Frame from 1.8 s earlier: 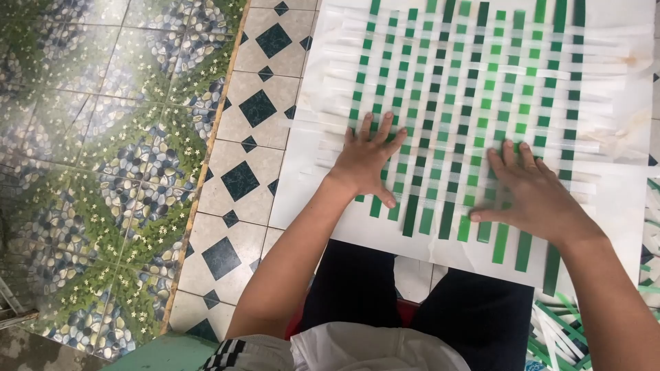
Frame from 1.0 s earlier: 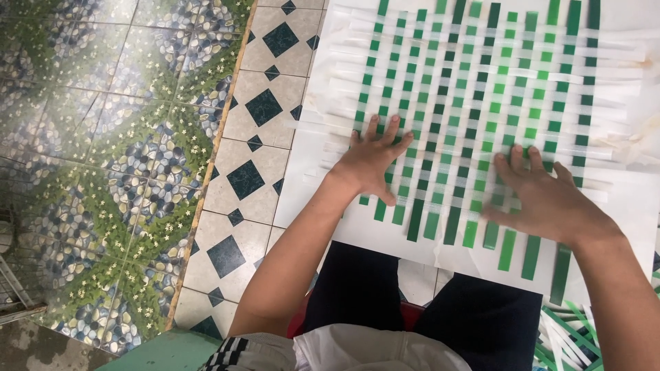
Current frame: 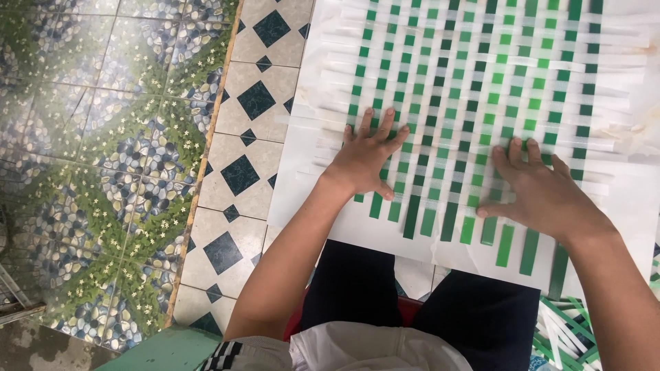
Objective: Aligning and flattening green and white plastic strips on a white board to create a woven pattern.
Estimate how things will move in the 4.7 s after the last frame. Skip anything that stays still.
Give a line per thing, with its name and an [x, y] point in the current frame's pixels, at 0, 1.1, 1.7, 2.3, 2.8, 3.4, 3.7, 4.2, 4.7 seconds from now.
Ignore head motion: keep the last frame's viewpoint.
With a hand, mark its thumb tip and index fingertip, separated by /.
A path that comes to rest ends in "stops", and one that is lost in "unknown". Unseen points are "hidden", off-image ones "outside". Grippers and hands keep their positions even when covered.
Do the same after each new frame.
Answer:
right hand: [478, 210]/[495, 151] [477, 217]/[495, 151] [474, 225]/[496, 149] [476, 216]/[494, 151] [473, 230]/[497, 149] [477, 217]/[496, 150] [475, 219]/[496, 149] [476, 219]/[497, 149] [476, 230]/[497, 149]

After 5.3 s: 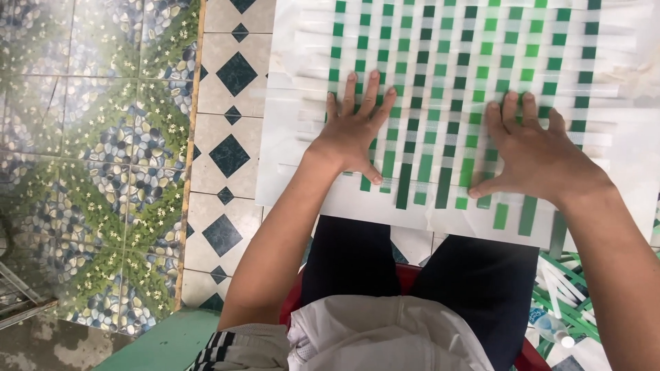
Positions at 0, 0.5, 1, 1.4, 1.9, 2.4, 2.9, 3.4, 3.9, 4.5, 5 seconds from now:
left hand: [377, 185]/[393, 90] [379, 184]/[393, 91] [381, 184]/[392, 89] [378, 183]/[391, 90] [374, 181]/[391, 90] [378, 155]/[391, 89] [377, 168]/[392, 90] [376, 173]/[392, 90] [376, 173]/[391, 90] [383, 147]/[392, 90] [381, 150]/[391, 90]
right hand: [469, 197]/[490, 105] [476, 195]/[490, 105] [472, 194]/[491, 104] [469, 192]/[489, 103] [468, 192]/[490, 103] [482, 164]/[488, 106] [479, 174]/[487, 106] [477, 180]/[488, 107] [478, 183]/[488, 110] [480, 158]/[489, 105] [479, 155]/[489, 105]

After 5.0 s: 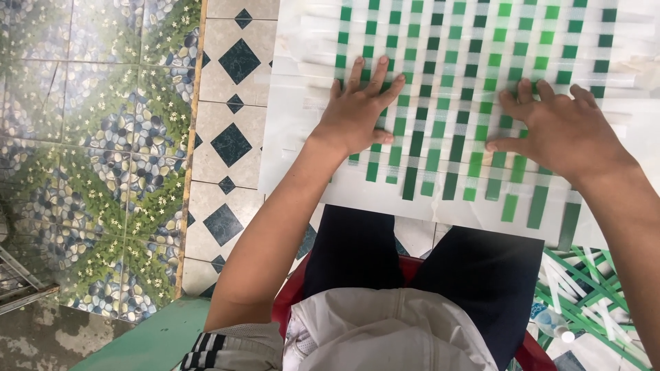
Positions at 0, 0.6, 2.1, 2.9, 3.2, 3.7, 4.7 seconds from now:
left hand: [389, 140]/[401, 77] [385, 146]/[401, 77] [386, 124]/[402, 78] [387, 121]/[402, 77] [390, 98]/[403, 86] [395, 111]/[402, 81] [393, 114]/[400, 81]
right hand: [490, 146]/[501, 95] [487, 161]/[501, 95] [491, 141]/[504, 94] [498, 127]/[504, 94] [496, 117]/[506, 95] [497, 123]/[506, 93] [494, 133]/[505, 93]

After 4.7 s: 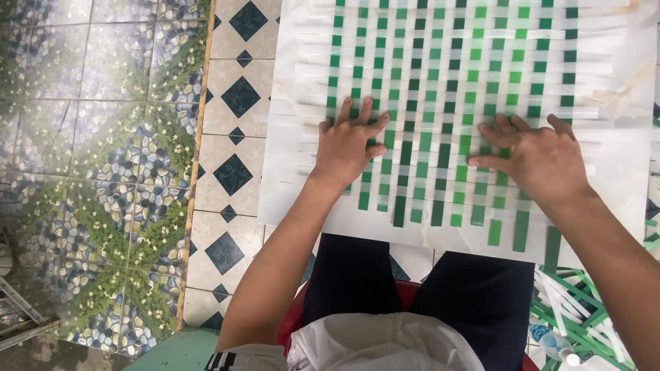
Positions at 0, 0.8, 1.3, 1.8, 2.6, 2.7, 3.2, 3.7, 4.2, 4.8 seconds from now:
left hand: [381, 148]/[386, 119] [381, 135]/[386, 118] [369, 120]/[385, 96] [370, 137]/[407, 79] [369, 141]/[403, 90] [369, 142]/[402, 89] [370, 155]/[409, 87] [378, 135]/[407, 93] stops
right hand: [475, 164]/[482, 127] [476, 149]/[482, 129] [486, 136]/[490, 95] [482, 139]/[484, 72] [479, 156]/[482, 78] [479, 154]/[483, 76] [480, 167]/[482, 78] [477, 135]/[481, 77] [474, 136]/[485, 88] [473, 145]/[487, 95]

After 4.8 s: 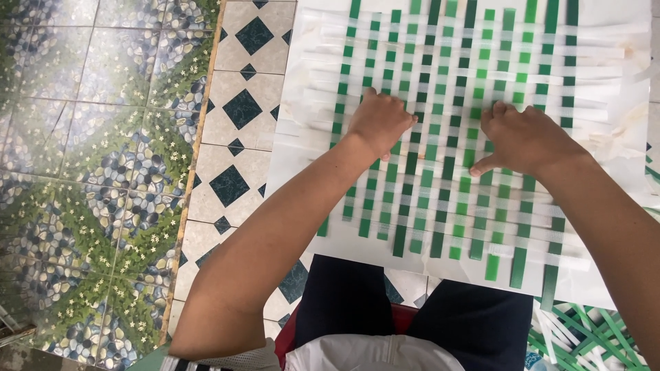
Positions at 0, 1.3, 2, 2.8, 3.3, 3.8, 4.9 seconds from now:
left hand: [382, 162]/[407, 122] [384, 122]/[405, 129] [379, 123]/[394, 135] [377, 144]/[396, 133] [376, 148]/[393, 135] [379, 125]/[414, 123] [384, 138]/[408, 120]
right hand: [474, 176]/[489, 129] [476, 157]/[487, 129] [478, 158]/[495, 134] [477, 166]/[493, 127] [477, 168]/[495, 131] [476, 170]/[487, 121] [478, 152]/[488, 119]

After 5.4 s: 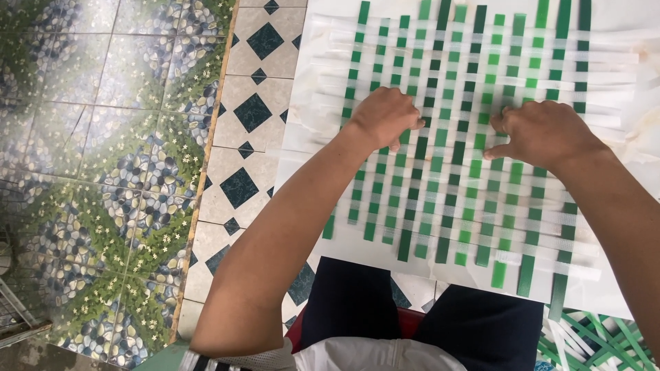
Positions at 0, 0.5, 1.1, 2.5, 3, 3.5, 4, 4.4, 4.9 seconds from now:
left hand: [390, 142]/[416, 123] [391, 144]/[419, 123] [393, 149]/[421, 122] [378, 121]/[386, 125] [384, 131]/[389, 127] [382, 139]/[388, 133] [382, 140]/[384, 133] [381, 138]/[386, 130] [395, 104]/[391, 110]
right hand: [486, 156]/[497, 125] [485, 164]/[496, 124] [487, 164]/[498, 125] [483, 152]/[509, 115] [483, 154]/[501, 115] [483, 166]/[497, 122] [482, 169]/[497, 122] [484, 163]/[496, 110] [500, 118]/[511, 110]

